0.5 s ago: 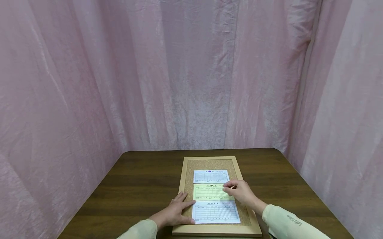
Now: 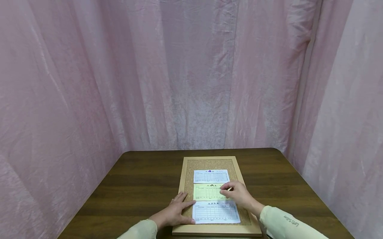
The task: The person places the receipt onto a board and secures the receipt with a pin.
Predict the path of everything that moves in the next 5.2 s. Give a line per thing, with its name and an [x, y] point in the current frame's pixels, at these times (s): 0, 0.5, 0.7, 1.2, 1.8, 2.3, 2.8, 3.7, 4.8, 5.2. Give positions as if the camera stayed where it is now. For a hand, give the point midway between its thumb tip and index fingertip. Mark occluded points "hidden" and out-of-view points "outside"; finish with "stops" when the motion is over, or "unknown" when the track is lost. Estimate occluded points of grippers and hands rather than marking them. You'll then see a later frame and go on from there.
small push pin: [220, 191] [217, 193] [216, 194] [214, 197] [213, 199] stops
right hand: [218, 190] [215, 193] [214, 194] [211, 197] [210, 199] stops

